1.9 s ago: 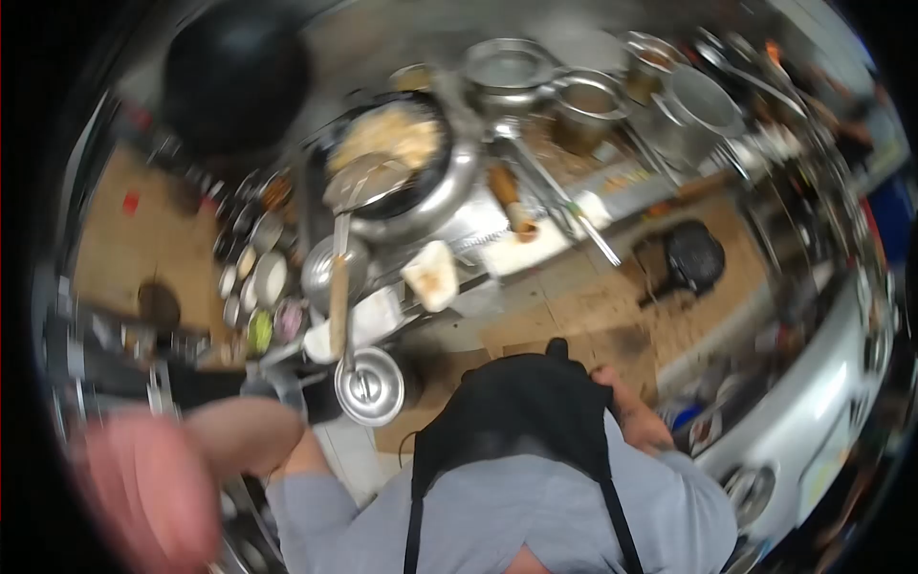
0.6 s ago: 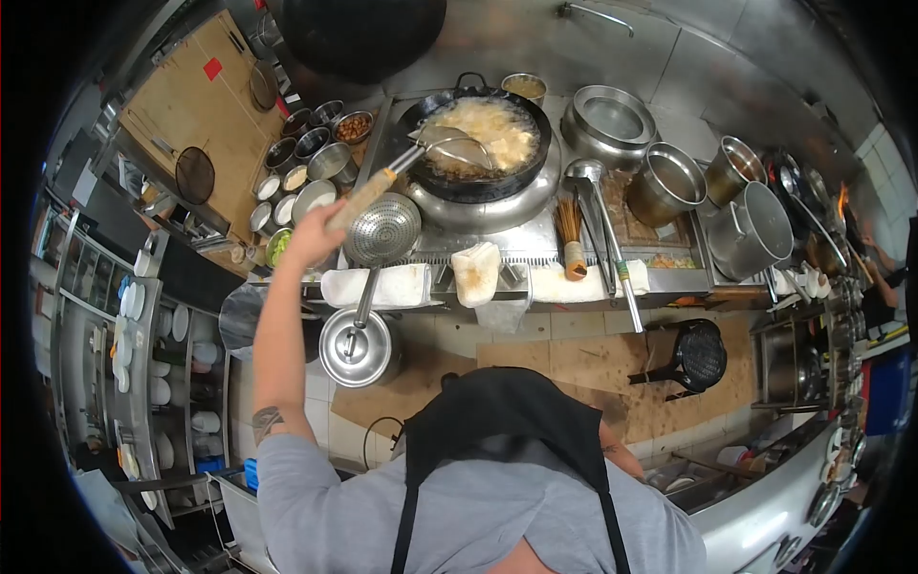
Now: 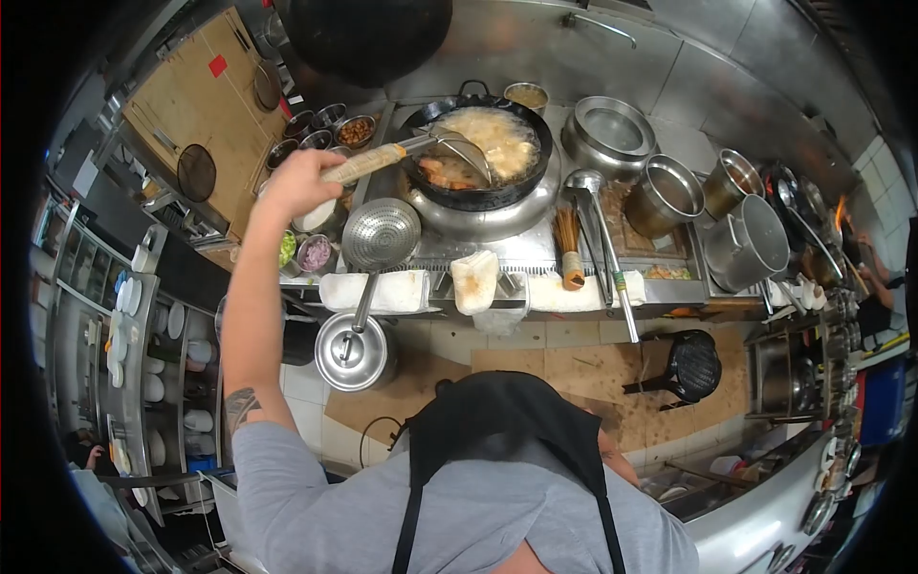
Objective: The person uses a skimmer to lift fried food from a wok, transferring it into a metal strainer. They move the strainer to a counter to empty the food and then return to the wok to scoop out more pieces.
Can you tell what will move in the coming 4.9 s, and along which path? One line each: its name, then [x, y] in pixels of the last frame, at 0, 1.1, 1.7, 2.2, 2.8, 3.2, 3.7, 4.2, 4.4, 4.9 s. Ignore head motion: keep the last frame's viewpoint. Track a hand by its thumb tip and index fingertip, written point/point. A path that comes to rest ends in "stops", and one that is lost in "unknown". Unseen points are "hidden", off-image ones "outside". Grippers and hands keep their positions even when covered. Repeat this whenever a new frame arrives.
wire mesh skimmer with wooden handle: [427, 143] [440, 185] hidden hidden hidden hidden hidden hidden hidden [444, 174]
left hand: [331, 188]/[338, 161] [383, 267]/[367, 235] [575, 356]/[599, 337] [577, 379]/[599, 361] [651, 416]/[676, 409] [675, 430]/[698, 427] [665, 415]/[684, 414] [676, 426]/[693, 426] [660, 427]/[675, 427] [658, 423]/[673, 419]
right hand: [575, 426]/[572, 426] [558, 415]/[559, 421] [545, 507]/[538, 508] [587, 449]/[585, 449] [628, 476]/[626, 471] [620, 483]/[618, 479] [588, 489]/[582, 489] [608, 492]/[600, 495] [597, 488]/[591, 491] [590, 485]/[585, 485]

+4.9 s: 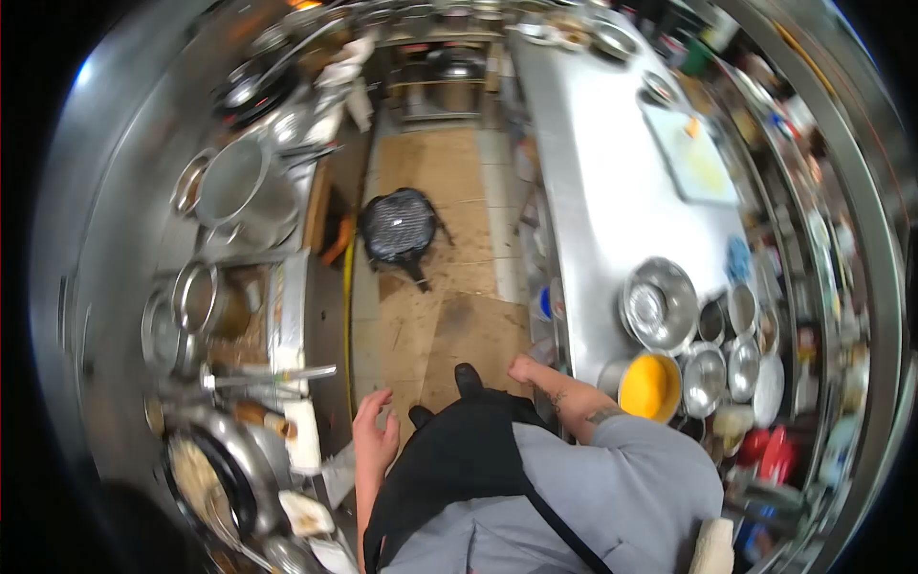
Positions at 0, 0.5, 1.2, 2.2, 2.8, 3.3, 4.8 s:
wire mesh skimmer with wooden handle: [229, 531] [229, 531] [239, 527] [198, 490] [211, 512] [216, 530] [160, 441]
perforated metal strainer with handle: [291, 555] [291, 555] [291, 555] [291, 555] [298, 568] outside outside
left hand: [392, 415]/[389, 393] [370, 462]/[357, 444] outside [297, 565]/[278, 554] outside outside outside/[371, 568]
right hand: [510, 374]/[511, 376] [497, 370]/[497, 372] [326, 522]/[321, 515] [247, 524]/[235, 509] [268, 541]/[257, 526] [277, 558]/[264, 548] [218, 485]/[196, 467]

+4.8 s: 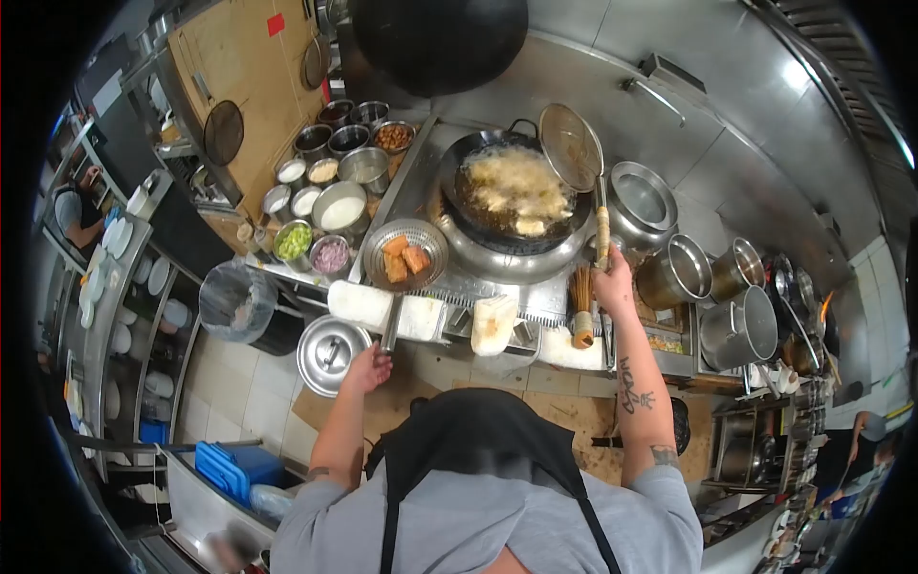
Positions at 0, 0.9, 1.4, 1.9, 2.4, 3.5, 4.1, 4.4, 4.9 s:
wire mesh skimmer with wooden handle: [591, 172] [553, 199] [546, 187] [561, 179] [559, 172] [531, 181] [560, 158] [589, 159] [568, 200]
left hand: [375, 342]/[383, 350] [369, 392]/[371, 397] [367, 365]/[372, 368] [384, 330]/[372, 313] [478, 386]/[483, 373] [475, 388]/[479, 375] [480, 387]/[486, 374] [483, 386]/[488, 374] [490, 385]/[495, 374]
right hand: [598, 270]/[611, 245] [560, 260]/[560, 255] [549, 259]/[550, 249] [566, 263]/[572, 238] [567, 251]/[573, 230] [551, 246]/[550, 236] [573, 243]/[582, 220] [605, 243]/[614, 218] [582, 290]/[586, 267]

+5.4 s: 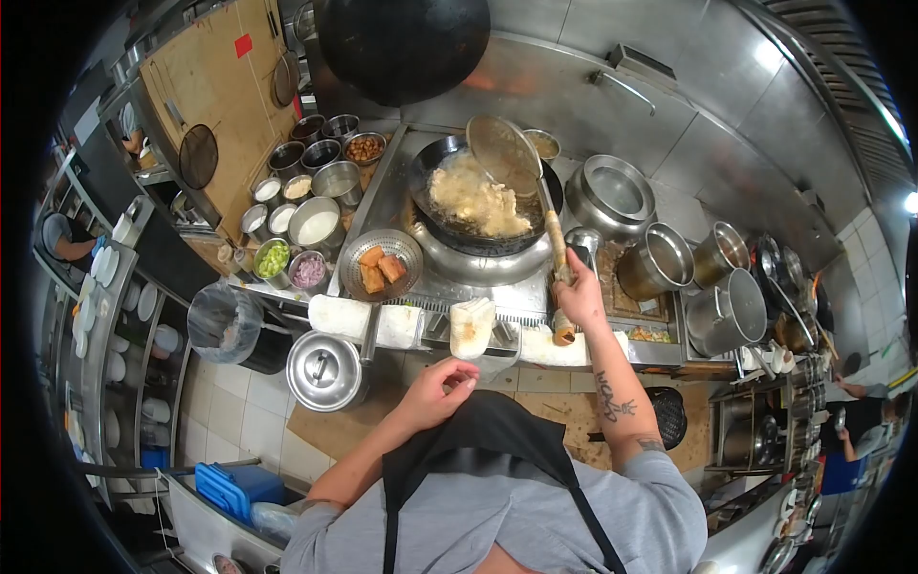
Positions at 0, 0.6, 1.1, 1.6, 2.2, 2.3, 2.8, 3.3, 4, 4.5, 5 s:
wire mesh skimmer with wooden handle: [528, 174] [548, 175] [581, 124] [593, 136] [564, 162] [544, 174] [499, 195] [501, 189] [535, 156] [543, 195] [539, 209]
left hand: [472, 384]/[475, 374] [475, 379]/[477, 367] [483, 369]/[485, 359] [489, 376]/[489, 366] [489, 382]/[491, 371] [482, 386]/[484, 375] [453, 393]/[456, 382] [452, 390]/[456, 378] [458, 387]/[463, 375] [458, 388]/[461, 376] [464, 390]/[469, 380]
right hand: [561, 286]/[569, 256] [555, 254]/[563, 233] [588, 215]/[600, 191] [598, 210]/[610, 186] [579, 251]/[588, 226] [559, 257]/[566, 230] [517, 255]/[516, 252] [527, 235]/[525, 234] [554, 236]/[557, 214] [577, 264]/[573, 252] [571, 306]/[579, 278]

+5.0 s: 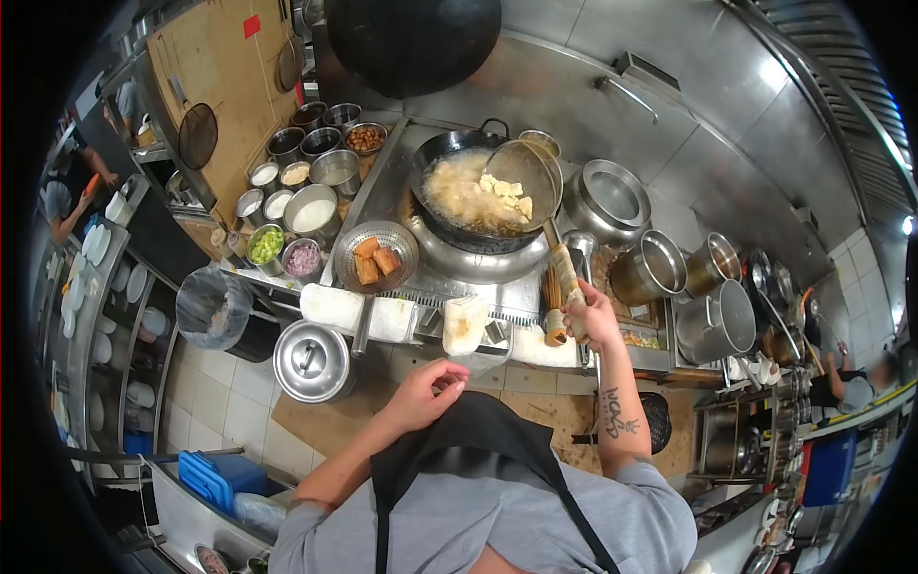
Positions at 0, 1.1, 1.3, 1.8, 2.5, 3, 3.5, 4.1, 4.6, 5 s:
wire mesh skimmer with wooden handle: [541, 210] [550, 181] [535, 195] [522, 207] [530, 179] [556, 160] [502, 186] [489, 183] [515, 163] [551, 175]
left hand: [460, 386]/[464, 376] [459, 386]/[463, 375] [453, 385]/[457, 374] [464, 386]/[467, 375] [462, 390]/[467, 378] [457, 388]/[462, 375] [437, 387]/[441, 374] [439, 391]/[444, 378] [449, 390]/[455, 378] [448, 389]/[454, 378]
right hand: [568, 307]/[575, 280] [553, 262]/[567, 237] [554, 271]/[553, 254] [555, 280]/[548, 262] [532, 279]/[547, 249] [562, 249]/[576, 225] [534, 249]/[533, 236] [513, 248]/[512, 240] [539, 244]/[547, 218] [569, 255]/[578, 228]

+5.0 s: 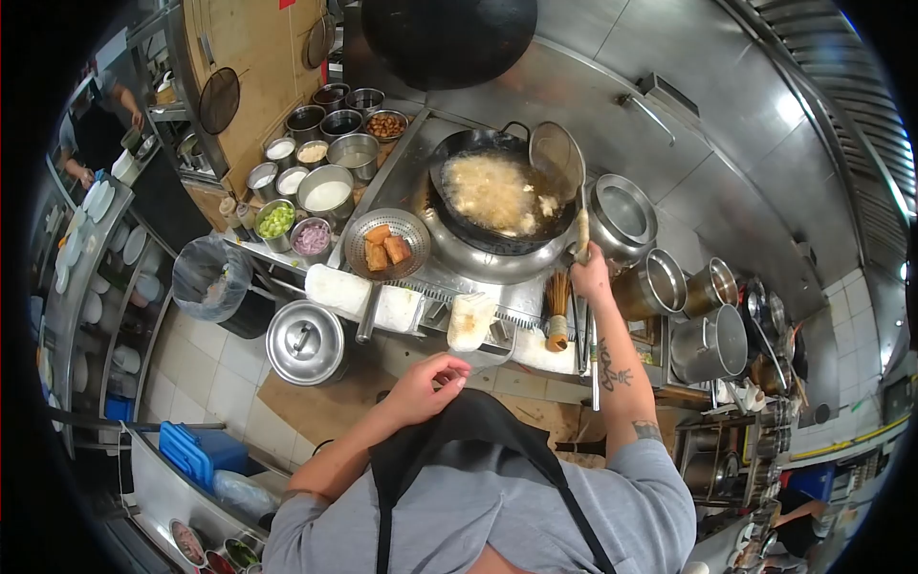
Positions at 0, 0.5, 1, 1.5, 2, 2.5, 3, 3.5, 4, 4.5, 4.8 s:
wire mesh skimmer with wooden handle: [572, 184] [513, 204] [482, 172] [515, 169] [624, 145] [618, 158] [564, 176] [530, 181] [536, 186] [543, 191] [543, 191]
left hand: [460, 383]/[467, 372] [448, 383]/[455, 371] [429, 382]/[437, 373] [433, 382]/[441, 372] [467, 377]/[469, 367] [487, 369]/[488, 359] [489, 367]/[495, 357] [473, 365]/[476, 354] [473, 369]/[478, 359] [473, 367]/[478, 357] [481, 373]/[487, 364]
right hand: [582, 264]/[592, 238] [532, 272]/[532, 264] [517, 286]/[537, 256] [543, 282]/[567, 255] [600, 234]/[619, 207] [592, 259]/[614, 232] [560, 295]/[569, 261] [562, 290]/[560, 258] [555, 296]/[577, 264] [581, 335]/[596, 325] [496, 425]/[502, 418]

